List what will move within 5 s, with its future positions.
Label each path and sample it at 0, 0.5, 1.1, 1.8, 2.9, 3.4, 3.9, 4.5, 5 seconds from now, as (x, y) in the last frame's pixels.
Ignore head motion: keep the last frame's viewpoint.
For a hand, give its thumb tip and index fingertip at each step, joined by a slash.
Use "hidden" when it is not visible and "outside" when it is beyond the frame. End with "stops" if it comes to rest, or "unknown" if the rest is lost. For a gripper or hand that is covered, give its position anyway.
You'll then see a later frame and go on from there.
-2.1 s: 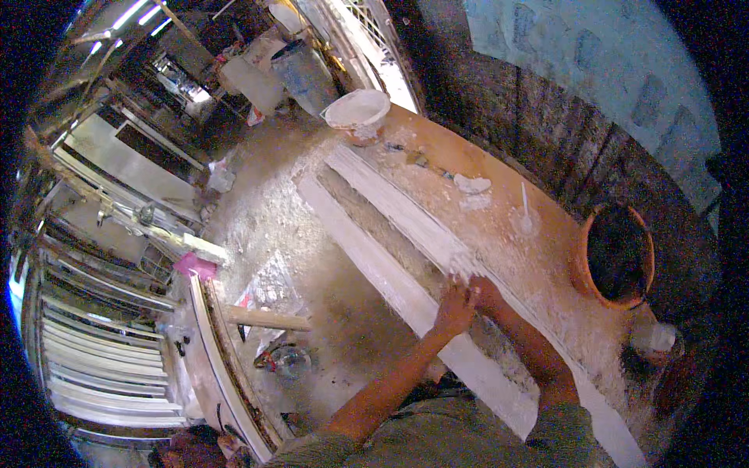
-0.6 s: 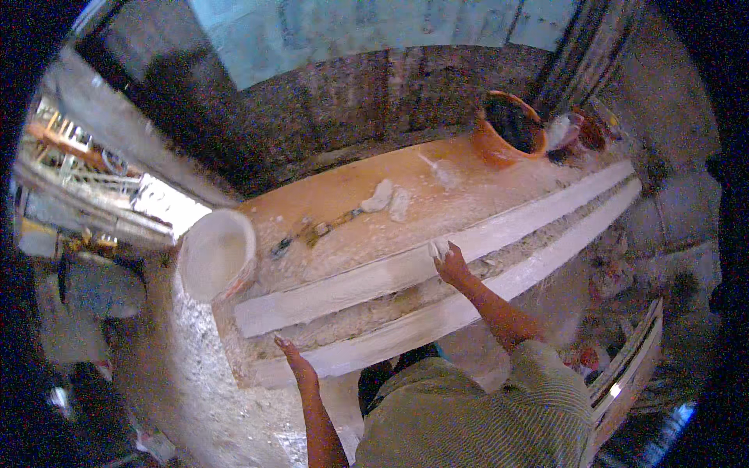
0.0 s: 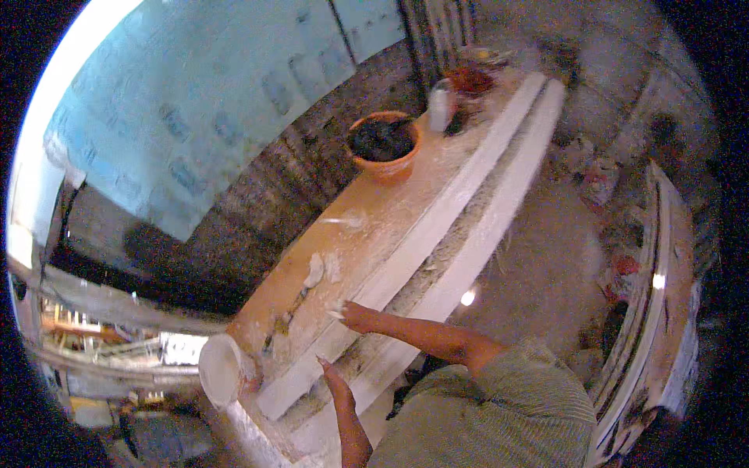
thin bent dark wire: hidden hidden hidden hidden hidden hidden (483, 124) (483, 144) (484, 148)
thin bent dark wire: hidden hidden hidden hidden hidden hidden (488, 115) (490, 137) hidden
left hand: (322, 362)/(321, 361) (371, 329)/(363, 322) (490, 176)/(485, 176) (489, 132)/(481, 134) (509, 138)/(502, 140) (484, 119)/(475, 123) (491, 120)/(490, 124) (501, 139)/(492, 146) (500, 150)/(494, 150)
right hand: (338, 325)/(325, 317) (538, 271)/(539, 267) (608, 280)/(606, 278) (576, 150)/(574, 149) (488, 134)/(484, 127) (495, 123)/(492, 119) (497, 129)/(494, 128) (501, 149)/(490, 145) (471, 142)/(462, 137)

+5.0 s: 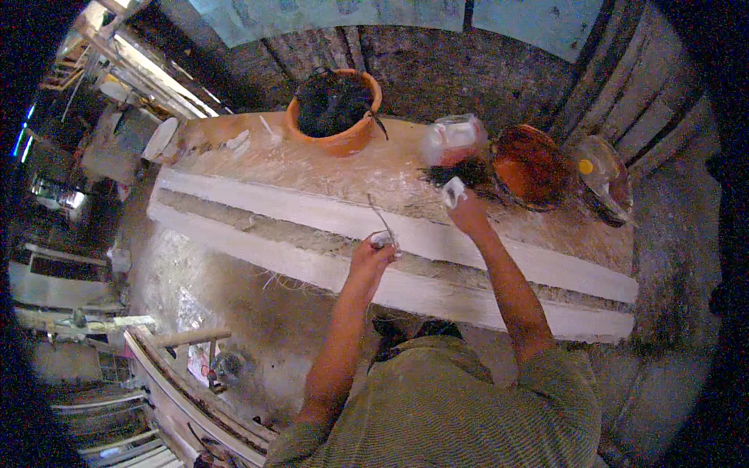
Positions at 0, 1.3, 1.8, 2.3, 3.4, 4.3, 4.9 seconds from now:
thin bent dark wire: (380, 219) (233, 318) (179, 294) (141, 256) (151, 203) stops
thin bent dark wire: hidden (318, 171) (250, 190) (178, 183) (159, 174) stops
left hand: (392, 244)/(392, 236) (225, 314)/(228, 311) (178, 288)/(182, 285) (143, 247)/(147, 246) (153, 202)/(155, 201) (159, 209)/(162, 208) (155, 209)/(156, 206)
right hand: (446, 207)/(451, 190) (308, 178)/(309, 171) (251, 191)/(260, 182) (181, 186)/(187, 180) (160, 207)/(164, 203) (161, 216)/(168, 208) (163, 217)/(168, 211)

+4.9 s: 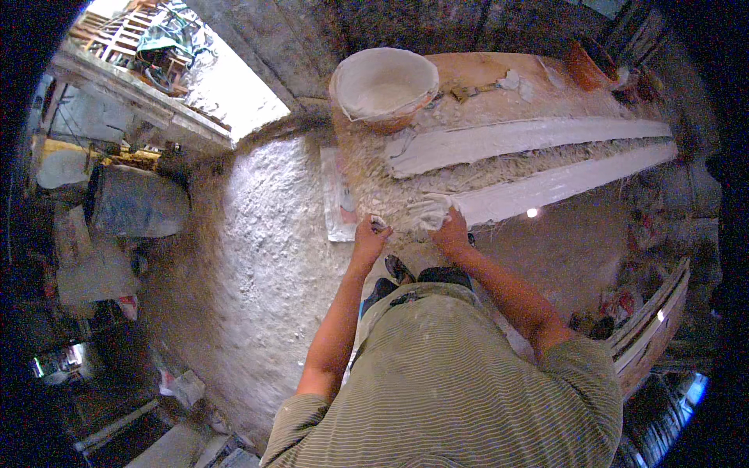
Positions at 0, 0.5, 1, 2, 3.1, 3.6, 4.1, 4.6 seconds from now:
thin bent dark wire: (382, 225) (397, 237) (389, 241) (385, 208) (395, 205) (391, 212) hidden hidden
left hand: (392, 230)/(384, 228) (398, 242)/(392, 231) (394, 246)/(391, 240) (394, 206)/(388, 201) (402, 205)/(397, 203) (399, 214)/(392, 211) (397, 232)/(387, 225) (400, 231)/(393, 227)
right hand: (423, 231)/(425, 217) (428, 238)/(428, 229) (431, 243)/(428, 232) (427, 215)/(426, 197) (434, 218)/(437, 205) (465, 205)/(479, 207) (510, 193)/(507, 193) (539, 185)/(522, 173)

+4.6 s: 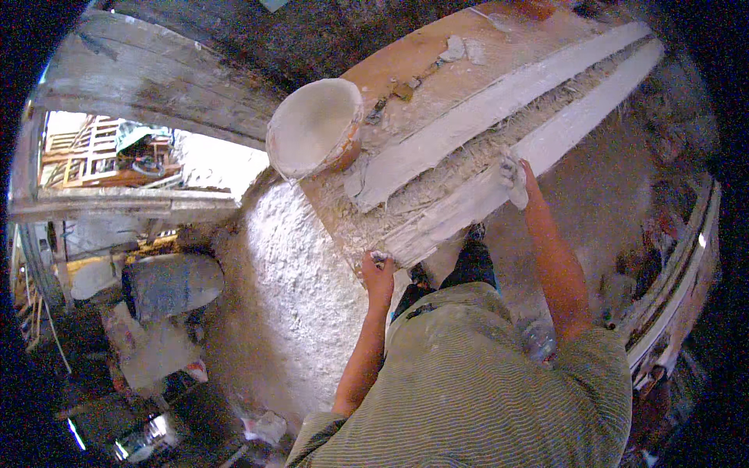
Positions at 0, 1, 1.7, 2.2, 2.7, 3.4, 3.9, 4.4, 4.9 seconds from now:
left hand: (389, 258)/(381, 255) (398, 259)/(386, 243) (399, 256)/(388, 243) (396, 261)/(377, 245) (415, 206)/(408, 173) (439, 261)/(439, 232) (386, 260)/(374, 247) (375, 250)/(364, 234) (390, 225)/(380, 206)
right hand: (522, 156)/(499, 149) (342, 236)/(350, 230) (215, 230)/(233, 217) (355, 173)/(383, 148) (531, 127)/(548, 90) (491, 196)/(505, 186) (413, 270)/(424, 247) (405, 269)/(420, 259) (431, 217)/(443, 215)

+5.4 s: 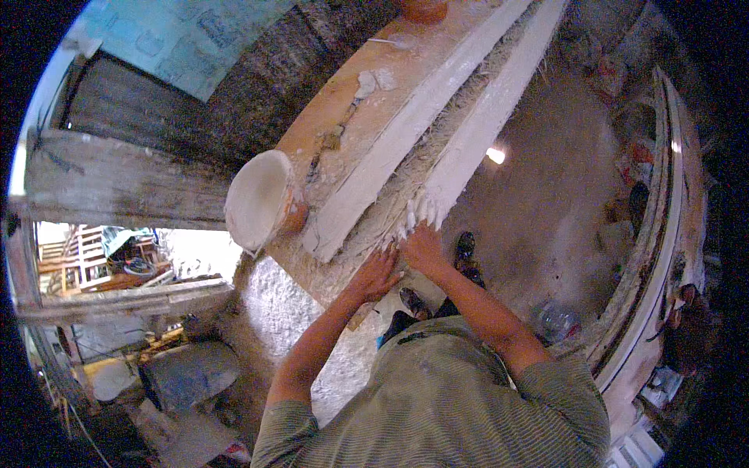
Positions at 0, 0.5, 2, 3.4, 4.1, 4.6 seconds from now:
left hand: (402, 275)/(395, 246) (465, 210)/(459, 184) (370, 299)/(358, 278) (391, 289)/(396, 272) (417, 252)/(418, 231) (438, 225)/(442, 207)
right hand: (401, 234)/(407, 213) (467, 149)/(477, 149) (395, 288)/(389, 268) (423, 252)/(427, 241) (431, 249)/(437, 238) (464, 189)/(469, 189)

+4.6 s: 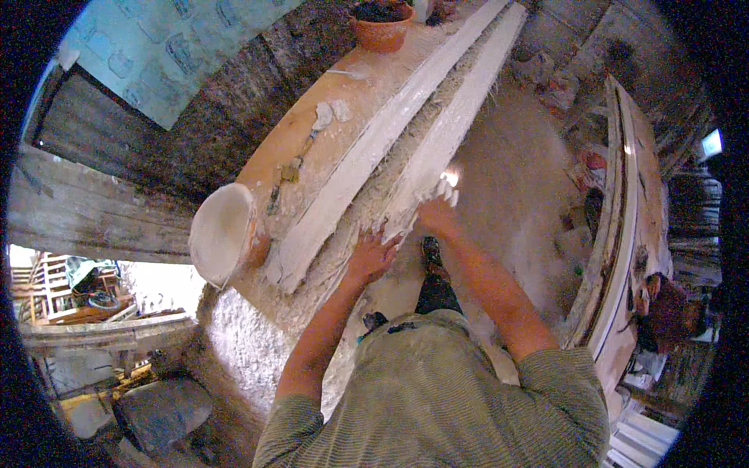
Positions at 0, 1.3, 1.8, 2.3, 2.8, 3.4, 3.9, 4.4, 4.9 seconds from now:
left hand: (397, 250)/(400, 233) (409, 246)/(397, 226) (359, 321)/(339, 301) (362, 304)/(347, 281) (390, 262)/(377, 235) (423, 232)/(415, 212) (378, 288)/(367, 263) (426, 204)/(415, 182) (449, 191)/(438, 175)
right hand: (420, 214)/(425, 214) (419, 204)/(423, 181) (377, 294)/(363, 271) (360, 285)/(363, 271) (384, 216)/(390, 210) (423, 183)/(428, 182) (380, 255)/(390, 246) (435, 155)/(440, 155) (443, 163)/(449, 158)

